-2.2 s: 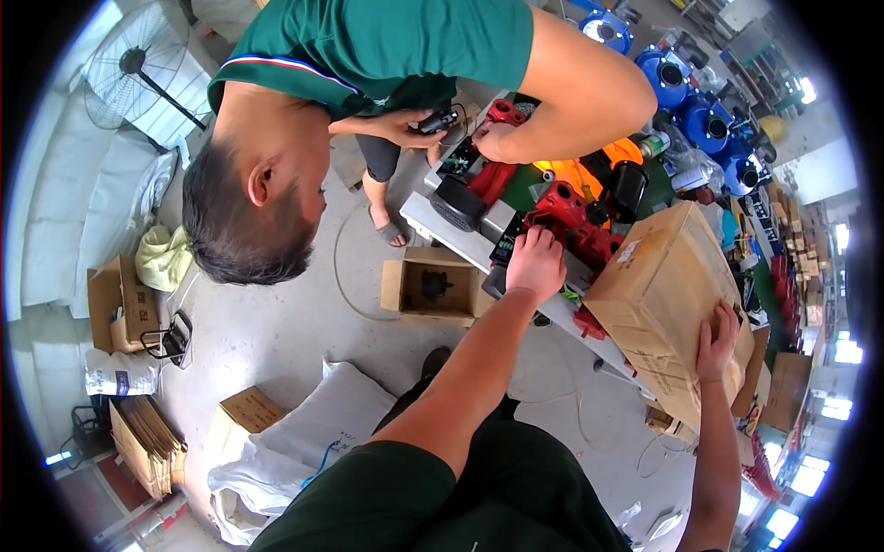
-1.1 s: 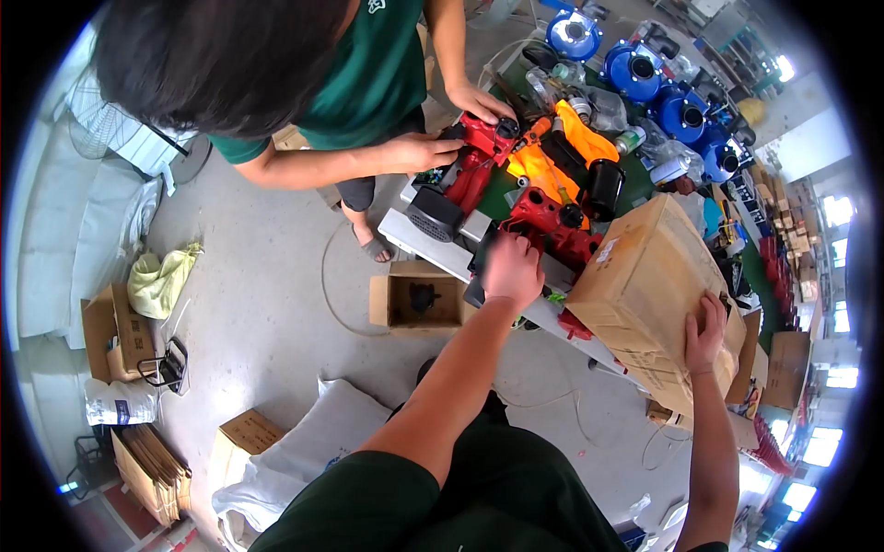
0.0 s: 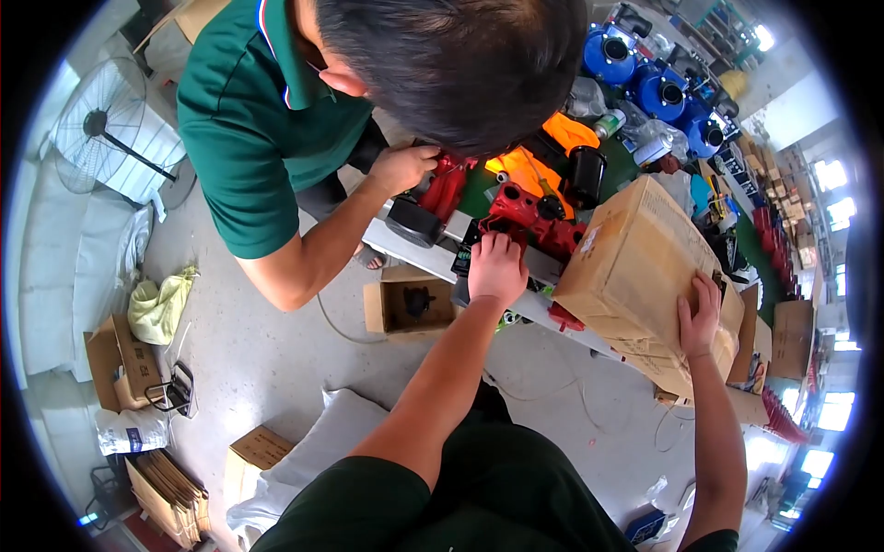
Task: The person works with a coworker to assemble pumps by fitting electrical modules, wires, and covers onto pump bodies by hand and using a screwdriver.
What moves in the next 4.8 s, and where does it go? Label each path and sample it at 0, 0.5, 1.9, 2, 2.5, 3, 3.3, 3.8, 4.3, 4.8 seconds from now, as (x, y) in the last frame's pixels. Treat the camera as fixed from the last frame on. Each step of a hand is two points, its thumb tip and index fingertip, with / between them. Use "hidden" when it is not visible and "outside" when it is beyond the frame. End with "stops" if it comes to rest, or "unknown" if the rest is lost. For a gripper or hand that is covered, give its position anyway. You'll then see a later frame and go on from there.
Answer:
left hand: (520, 260)/(514, 252) (520, 260)/(514, 252) (519, 264)/(516, 256) (518, 264)/(516, 255) (516, 264)/(514, 253) (513, 262)/(511, 242) (505, 255)/(494, 236) stops
right hand: (684, 301)/(695, 280) (683, 301)/(695, 280) (697, 311)/(709, 298) (695, 311)/(708, 299) (693, 310)/(704, 296) (692, 308)/(702, 297) (689, 303)/(705, 288) stops

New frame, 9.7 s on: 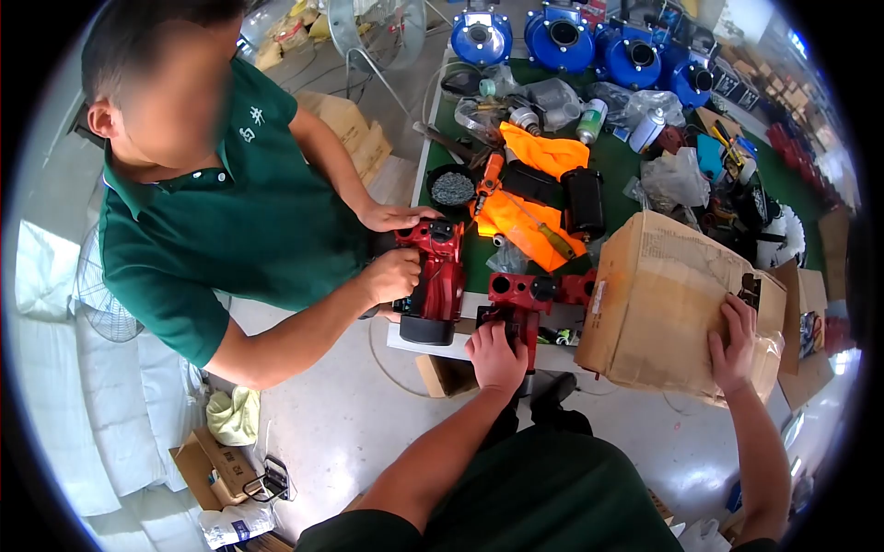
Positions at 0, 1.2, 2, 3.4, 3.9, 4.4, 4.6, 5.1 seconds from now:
black electrical module with wire: hidden hidden (743, 286) (735, 401) (628, 494) (598, 405) (546, 366) (498, 320)
left hand: (516, 340)/(503, 323) (514, 341)/(500, 322) (515, 341)/(501, 323) (519, 342)/(501, 321) (590, 484)/(608, 470) (533, 436)/(540, 435) (497, 415)/(496, 405) (478, 298)/(495, 263)
right hand: (717, 335)/(726, 307) (754, 316)/(760, 299) (743, 304)/(749, 303) (758, 401)/(741, 342) (601, 523)/(668, 440) (595, 430)/(591, 394) (544, 391)/(539, 357) (487, 327)/(492, 321)

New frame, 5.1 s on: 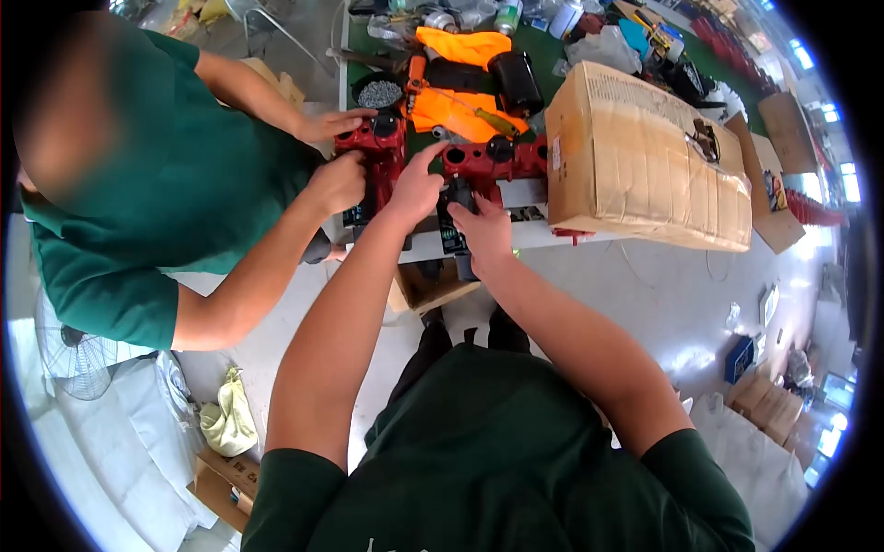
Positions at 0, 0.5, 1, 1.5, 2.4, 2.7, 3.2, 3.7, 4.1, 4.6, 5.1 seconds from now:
left hand: (434, 180)/(443, 142) (440, 163)/(449, 144) (442, 183)/(449, 147) (460, 192)/(448, 147) (451, 186)/(448, 148) (444, 182)/(449, 150) (440, 174)/(451, 149) (437, 180)/(446, 149) (439, 181)/(447, 149) (440, 178)/(447, 148) (439, 172)/(441, 146)
right hand: (452, 206)/(455, 200) (447, 199)/(452, 199) (460, 195)/(459, 190) (471, 198)/(463, 194) (472, 201)/(456, 196) (474, 201)/(455, 197) (476, 205)/(456, 203) (464, 203)/(455, 202) (478, 202)/(458, 200) (477, 201)/(456, 199) (466, 195)/(456, 196)

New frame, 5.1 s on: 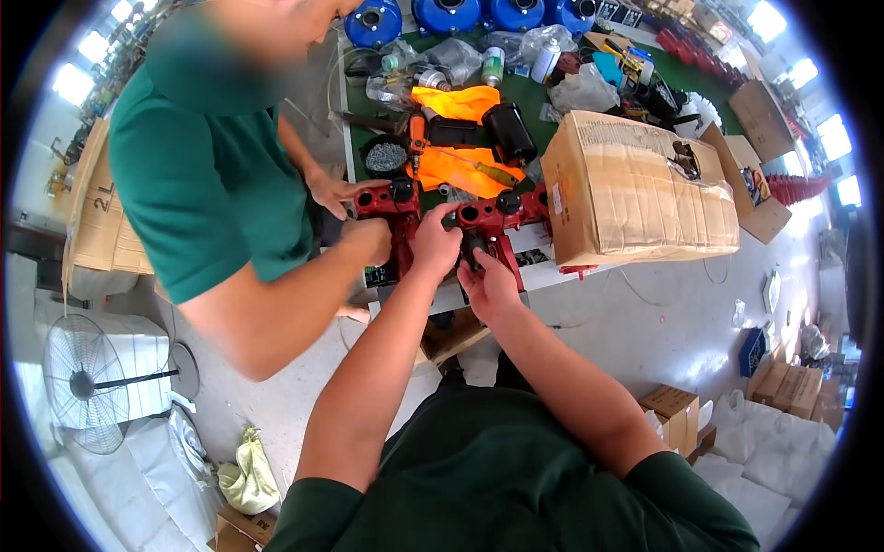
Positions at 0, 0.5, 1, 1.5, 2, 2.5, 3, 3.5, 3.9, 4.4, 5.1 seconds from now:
red pump body with black end cover: (490, 235) (490, 236) (490, 236) (490, 236) (490, 236) (490, 236) (490, 236) (492, 253) stops
left hand: (455, 229)/(454, 205) (460, 232)/(453, 220) (459, 243)/(458, 234) (462, 232)/(458, 229) (487, 280)/(491, 267) (481, 311)/(488, 298) (480, 319)/(489, 295) (481, 319)/(488, 295) (470, 315)/(471, 305) (442, 316)/(437, 309) (470, 325)/(468, 324)
right hand: (482, 247)/(472, 250) (483, 250)/(475, 249) (485, 253)/(473, 251) (479, 251)/(469, 249) (485, 252)/(467, 253) (474, 256)/(489, 244) (461, 250)/(479, 253) (487, 235)/(485, 247) (532, 260)/(530, 253) (665, 227)/(664, 220) (667, 197)/(665, 188)

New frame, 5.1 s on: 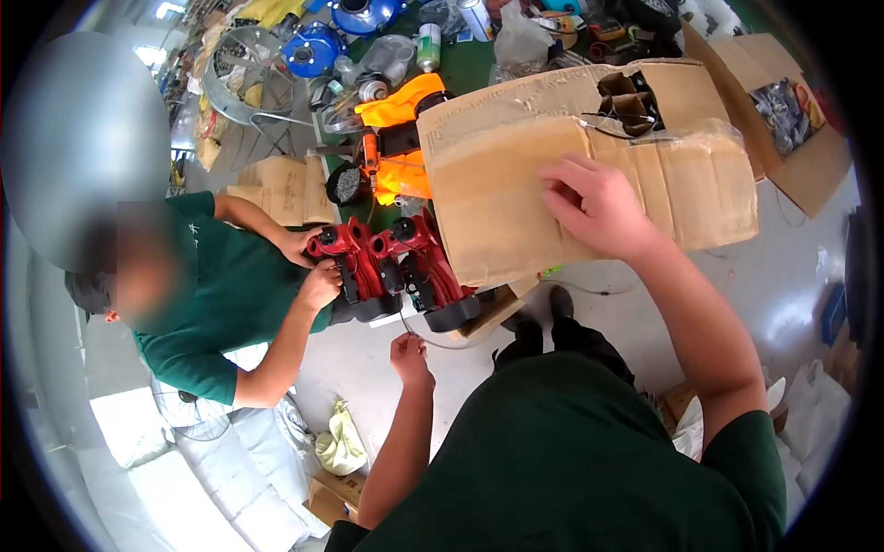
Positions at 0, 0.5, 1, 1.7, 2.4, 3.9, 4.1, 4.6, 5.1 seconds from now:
red pump body with black end cover: (423, 269) (423, 269) (423, 269) (423, 269) (460, 248) (416, 261) (418, 264) stops
left hand: (413, 334)/(413, 333) (397, 314)/(392, 309) (411, 312)/(392, 296) (401, 288)/(388, 267) (429, 314)/(448, 305) (421, 317)/(401, 305) (423, 318)/(407, 305) (435, 332)/(415, 318) (394, 303)/(390, 302)
right hand: (554, 193)/(546, 182) (556, 192)/(547, 179) (552, 193)/(538, 187) (557, 196)/(547, 189) (451, 208)/(434, 209) (394, 248)/(370, 245) (389, 248)/(358, 248) (441, 217)/(410, 201) (448, 208)/(419, 190)

